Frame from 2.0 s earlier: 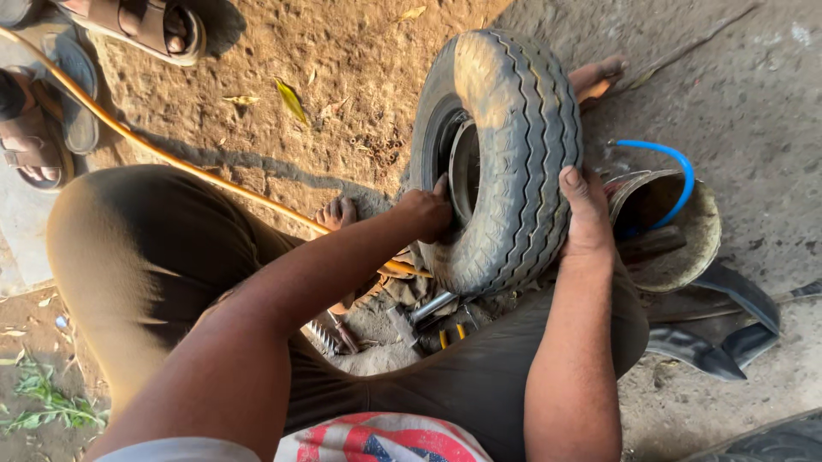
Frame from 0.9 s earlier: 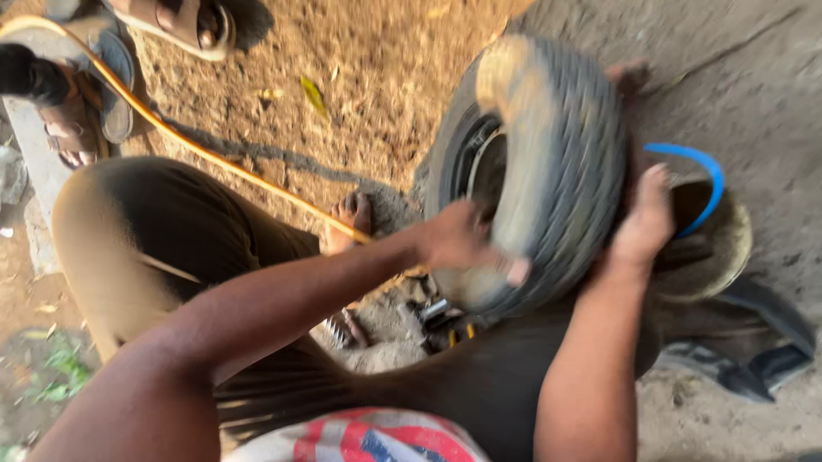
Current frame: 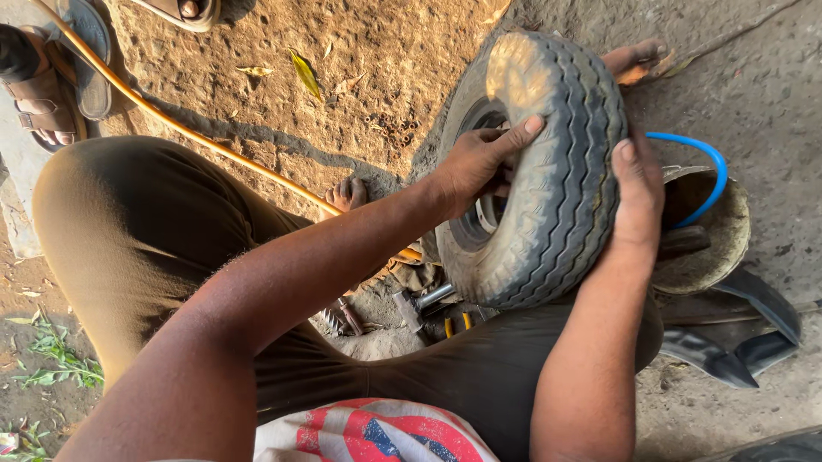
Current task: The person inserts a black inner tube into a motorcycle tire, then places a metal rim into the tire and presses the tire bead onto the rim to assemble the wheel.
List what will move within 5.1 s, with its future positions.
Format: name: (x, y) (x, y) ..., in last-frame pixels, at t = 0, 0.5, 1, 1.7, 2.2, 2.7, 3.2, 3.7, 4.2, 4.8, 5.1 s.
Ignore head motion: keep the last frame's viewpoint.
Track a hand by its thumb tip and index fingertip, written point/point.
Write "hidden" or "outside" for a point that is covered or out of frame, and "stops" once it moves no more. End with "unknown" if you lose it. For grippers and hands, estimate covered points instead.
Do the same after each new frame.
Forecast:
black tire with metal rim: (533, 169) (530, 168) (522, 167) (525, 157) (532, 141) (526, 168) (523, 168) (522, 166) (521, 158) (518, 174) (517, 177)
left hand: (534, 127)/(534, 152) (510, 167)/(514, 191) (506, 180)/(517, 198) (503, 138)/(513, 183) (515, 145)/(514, 171) (508, 115)/(523, 158) (499, 160)/(516, 183) (498, 135)/(507, 178) (492, 137)/(516, 168) (519, 146)/(515, 189) (506, 141)/(514, 178)
right hand: (627, 144)/(611, 108) (666, 144)/(627, 113) (611, 154)/(611, 107) (644, 147)/(615, 110) (632, 142)/(609, 112) (630, 148)/(621, 107) (615, 135)/(605, 105) (644, 138)/(621, 96) (620, 149)/(607, 100) (608, 146)/(622, 101) (632, 154)/(634, 103)

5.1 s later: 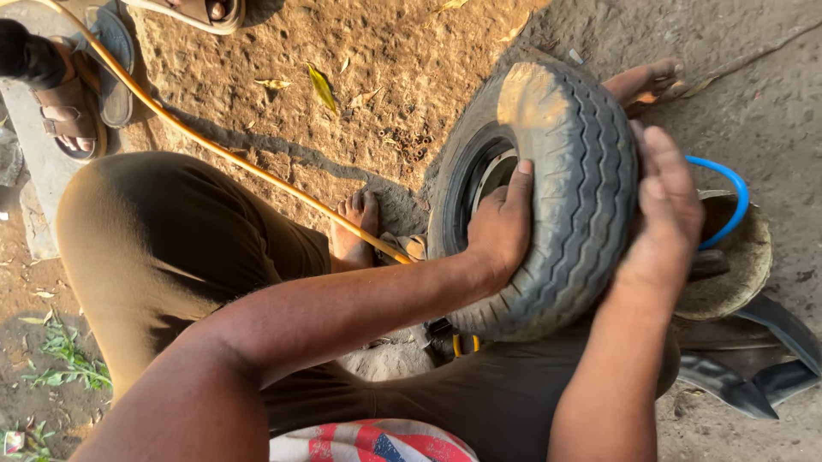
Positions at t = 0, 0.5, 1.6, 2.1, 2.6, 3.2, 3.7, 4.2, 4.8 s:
black tire with metal rim: (534, 199) (540, 203) (540, 198) (537, 194) (537, 206) (529, 201) (532, 215) (570, 215) (576, 200)
round metal wheel hub: hidden hidden hidden hidden (199, 330) (195, 329) (99, 233) (270, 183) (413, 142)
left hand: (524, 163)/(529, 198) (530, 188)/(537, 210) (469, 261)/(468, 253) (469, 255)/(479, 251) (172, 206)/(177, 204) (235, 320)/(211, 312) (133, 177)/(90, 177) unknown
right hand: (654, 183)/(656, 130) (628, 185)/(649, 130) (632, 176)/(645, 127) (634, 168)/(639, 132) (642, 122)/(622, 112) (651, 165)/(624, 151) (644, 183)/(611, 155) (696, 198)/(653, 166) (713, 171)/(671, 141)

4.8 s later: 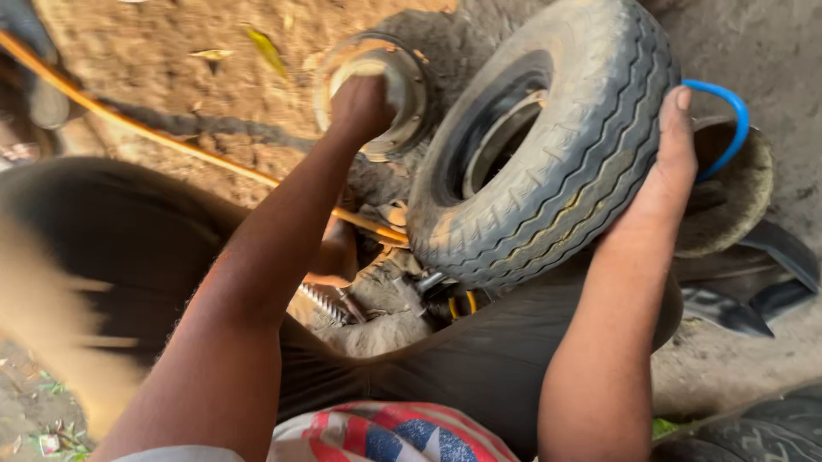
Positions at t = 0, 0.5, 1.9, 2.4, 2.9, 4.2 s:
black tire with metal rim: (546, 144) (439, 138) (359, 92) (378, 105) (388, 104) (382, 88)
left hand: (394, 105)/(387, 97) (514, 38)/(444, 24) outside/(215, 2) (272, 44)/(260, 41) (267, 45)/(273, 55) (251, 34)/(258, 65)
right hand: (688, 96)/(644, 64) (465, 128)/(497, 103) (528, 63)/(487, 53) (486, 74)/(486, 82) (484, 74)/(490, 82) (448, 42)/(482, 27)

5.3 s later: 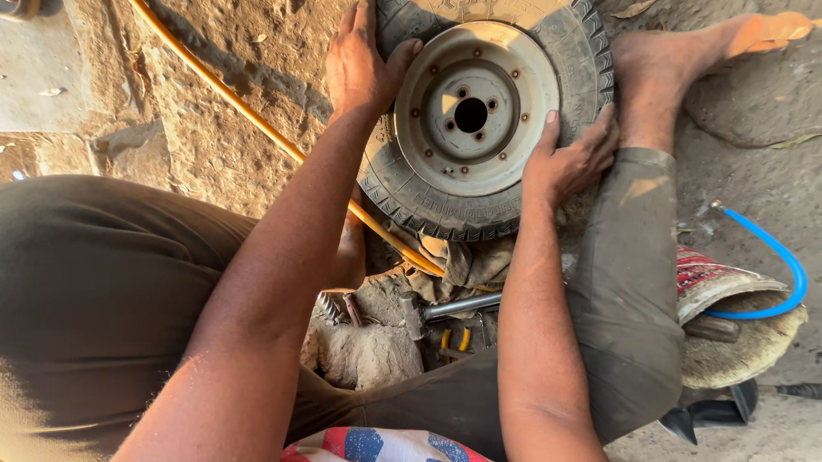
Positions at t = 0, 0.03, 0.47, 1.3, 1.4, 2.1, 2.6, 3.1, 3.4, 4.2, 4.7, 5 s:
yellow air hose: (270, 131) (270, 131) (270, 131) (270, 131) (270, 131) (247, 154) (279, 201) (271, 178) (294, 177) (282, 167) (286, 149) (282, 141)
left hand: (426, 33)/outside (426, 34)/outside (391, 22)/outside (434, 206)/(433, 207) (436, 254)/(424, 246) (429, 269)/(397, 250) (414, 278)/(407, 255) (392, 241)/(387, 243) (417, 236)/(416, 233) (428, 158)/(432, 144) (442, 155)/(438, 147) (447, 158)/(440, 151)
right hand: (552, 105)/(625, 90) (552, 105)/(624, 90) (550, 113)/(618, 95) (646, 233)/(650, 231) (615, 225)/(615, 221) (645, 178)/(636, 176) (694, 205)/(659, 162) (648, 159)/(658, 165) (756, 247)/(678, 228) (546, 160)/(526, 175) (464, 172)/(476, 161) (458, 176)/(470, 176)

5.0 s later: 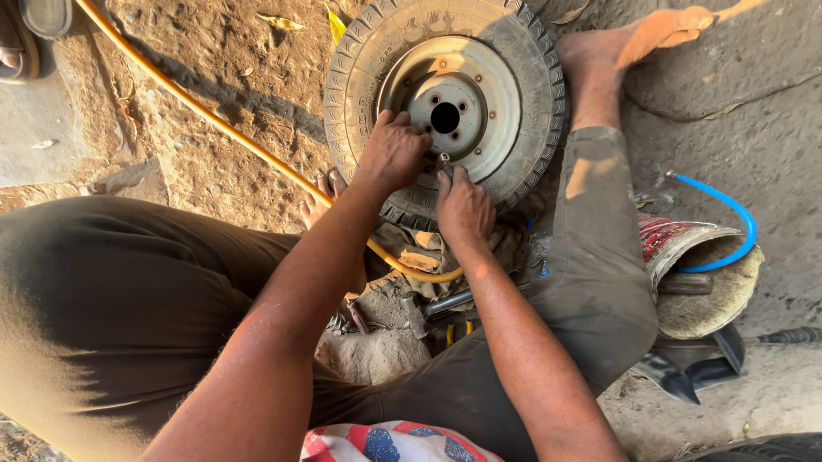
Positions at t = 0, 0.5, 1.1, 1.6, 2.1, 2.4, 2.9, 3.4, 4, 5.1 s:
yellow air hose: (276, 163) (277, 162) (284, 168) (286, 171) (283, 180) (276, 176) (269, 175) (260, 148) stops
left hand: (429, 160)/(423, 155) (431, 160)/(423, 155) (422, 154)/(420, 155) (423, 158)/(420, 159) (428, 159)/(420, 160) (432, 157)/(423, 157) (431, 169)/(418, 157) (427, 164)/(417, 154) (346, 46)/(343, 42) unknown
right hand: (442, 174)/(452, 175) (441, 172)/(451, 184) (458, 169)/(470, 160) (451, 177)/(462, 177) (440, 176)/(450, 174) (437, 174)/(446, 173) (512, 195)/(535, 187) (542, 137)/(545, 140) (543, 137)/(544, 141) (543, 102)/(563, 102)

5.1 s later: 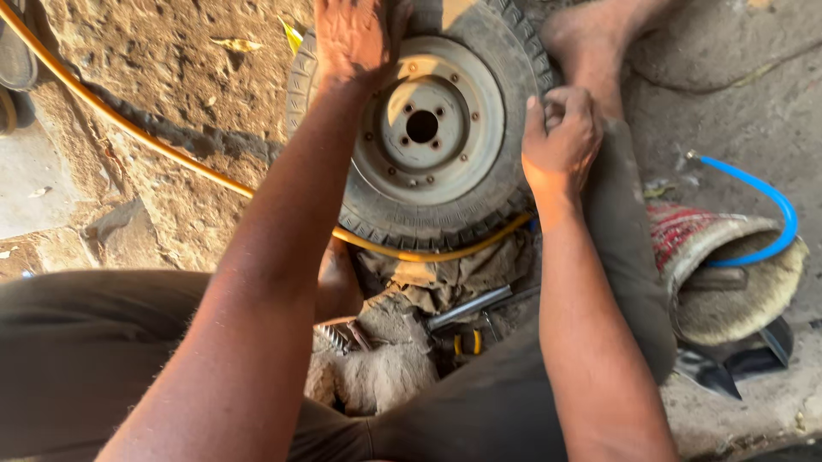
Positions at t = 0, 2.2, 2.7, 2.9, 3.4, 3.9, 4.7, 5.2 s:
right hand: (531, 95)/(555, 92) (499, 46)/(552, 20) (496, 34)/(555, 0) (493, 33)/outside (494, 43)/(553, 8) (495, 33)/outside (546, 168)/(547, 189) (568, 150)/(551, 140)

